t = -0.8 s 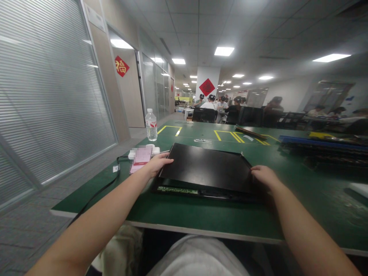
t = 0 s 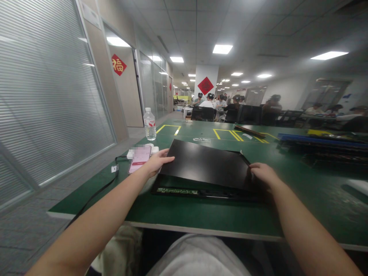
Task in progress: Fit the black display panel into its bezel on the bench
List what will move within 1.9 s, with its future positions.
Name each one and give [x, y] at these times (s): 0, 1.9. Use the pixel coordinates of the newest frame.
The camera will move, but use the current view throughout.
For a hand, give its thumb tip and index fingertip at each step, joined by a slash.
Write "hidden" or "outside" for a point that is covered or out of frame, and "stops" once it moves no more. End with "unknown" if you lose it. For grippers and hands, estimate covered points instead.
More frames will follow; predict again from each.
black display panel: [207, 164] [276, 152]
right hand: [252, 171]/[248, 168] [294, 160]/[305, 158]

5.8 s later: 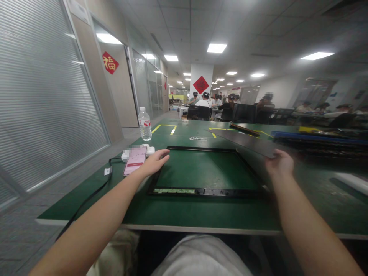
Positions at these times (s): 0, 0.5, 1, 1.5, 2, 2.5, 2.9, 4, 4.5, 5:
black display panel: hidden [221, 147] [200, 151] [199, 154] [201, 154] [201, 156] [201, 157] [203, 161] [203, 163] [204, 164]
left hand: [171, 157]/[171, 153] [165, 146]/[169, 147] [159, 147]/[158, 145] [160, 149]/[165, 142] [166, 152]/[169, 144] [165, 152]/[168, 146] [168, 154]/[170, 148] [170, 158]/[169, 156] [171, 162]/[171, 155] [172, 163]/[171, 159]

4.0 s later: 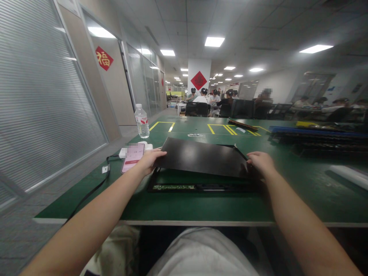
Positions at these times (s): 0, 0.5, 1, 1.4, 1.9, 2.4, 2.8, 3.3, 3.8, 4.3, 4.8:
left hand: [168, 154]/[167, 152] [169, 159]/[169, 152] [170, 160]/[169, 155] [171, 161]/[168, 156] [171, 161]/[168, 156] [172, 158]/[167, 156] [170, 158]/[167, 155] [170, 158]/[167, 154] [167, 160]/[165, 159] [167, 164]/[165, 164] [167, 165]/[164, 164]

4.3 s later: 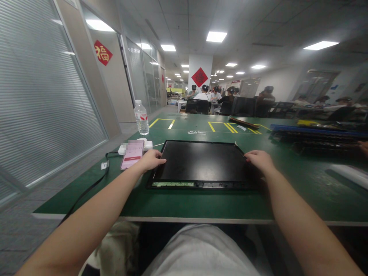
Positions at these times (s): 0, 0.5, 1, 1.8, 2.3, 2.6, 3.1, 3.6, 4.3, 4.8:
left hand: [167, 161]/[164, 161] [167, 162]/[164, 161] [167, 162]/[165, 162] [168, 177]/[174, 160] [163, 182]/[174, 160] [164, 181]/[177, 159] [162, 179]/[178, 161] [167, 167]/[170, 157] [156, 162]/[164, 160] [158, 163]/[167, 160]
right hand: [246, 156]/[244, 157] [246, 156]/[244, 158] [246, 157]/[244, 158] [240, 162]/[233, 157] [239, 162]/[233, 159] [239, 162]/[233, 159] [239, 162]/[233, 159] [241, 159]/[235, 156] [249, 165]/[243, 160] [250, 164]/[243, 160]

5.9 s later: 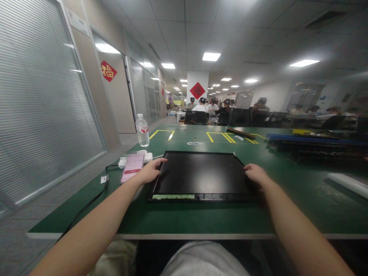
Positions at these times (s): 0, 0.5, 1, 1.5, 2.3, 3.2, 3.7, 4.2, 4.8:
black display panel: [200, 173] [197, 167] [199, 168] [200, 169] [201, 169] [208, 154] [221, 155] [257, 150] [267, 157]
left hand: [161, 174]/[168, 160] [160, 160]/[160, 154] [166, 160]/[161, 155] [167, 165]/[170, 159] [173, 167]/[170, 164] [161, 152]/[162, 149] [165, 158]/[164, 156] [169, 163]/[167, 167] [170, 178]/[170, 172]
right hand: [248, 174]/[243, 170] [246, 173]/[241, 171] [247, 173]/[242, 171] [247, 173]/[241, 170] [247, 174]/[241, 170] [253, 152]/[244, 153] [262, 153]/[260, 154] [273, 155]/[279, 154] [281, 160]/[289, 160]

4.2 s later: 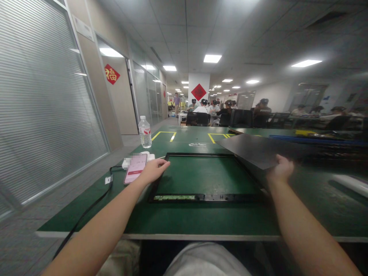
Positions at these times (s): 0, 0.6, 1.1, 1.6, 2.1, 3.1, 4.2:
black display panel: [259, 151] [269, 158] [270, 159] [267, 159] [265, 160] [254, 151] [199, 156]
left hand: [172, 165]/[169, 168] [172, 179]/[172, 173] [171, 179]/[172, 173] [171, 179]/[172, 173] [171, 179]/[172, 173] [171, 175]/[171, 170] [159, 155]/[160, 151]
right hand: [275, 157]/[282, 156] [283, 161]/[291, 162] [284, 168]/[291, 167] unknown

